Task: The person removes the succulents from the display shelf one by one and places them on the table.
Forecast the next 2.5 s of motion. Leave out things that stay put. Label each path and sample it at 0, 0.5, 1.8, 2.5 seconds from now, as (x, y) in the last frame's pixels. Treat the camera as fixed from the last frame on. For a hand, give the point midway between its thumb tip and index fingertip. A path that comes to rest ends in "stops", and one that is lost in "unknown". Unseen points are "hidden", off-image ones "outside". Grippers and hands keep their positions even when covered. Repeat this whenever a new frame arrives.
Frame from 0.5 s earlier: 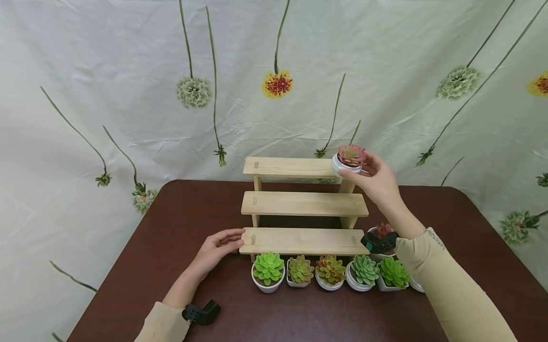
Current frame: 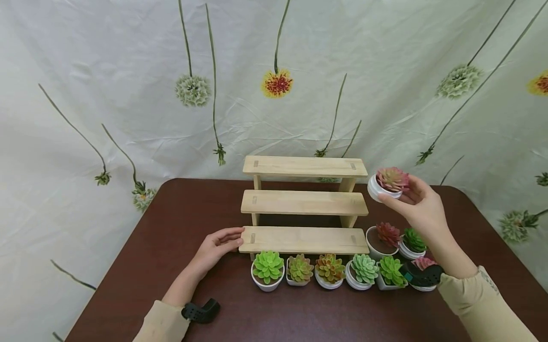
pink succulent in round white pot: (388, 184) (425, 219) (462, 270) (456, 274)
right hand: (379, 184) (415, 217) (455, 269) (447, 272)

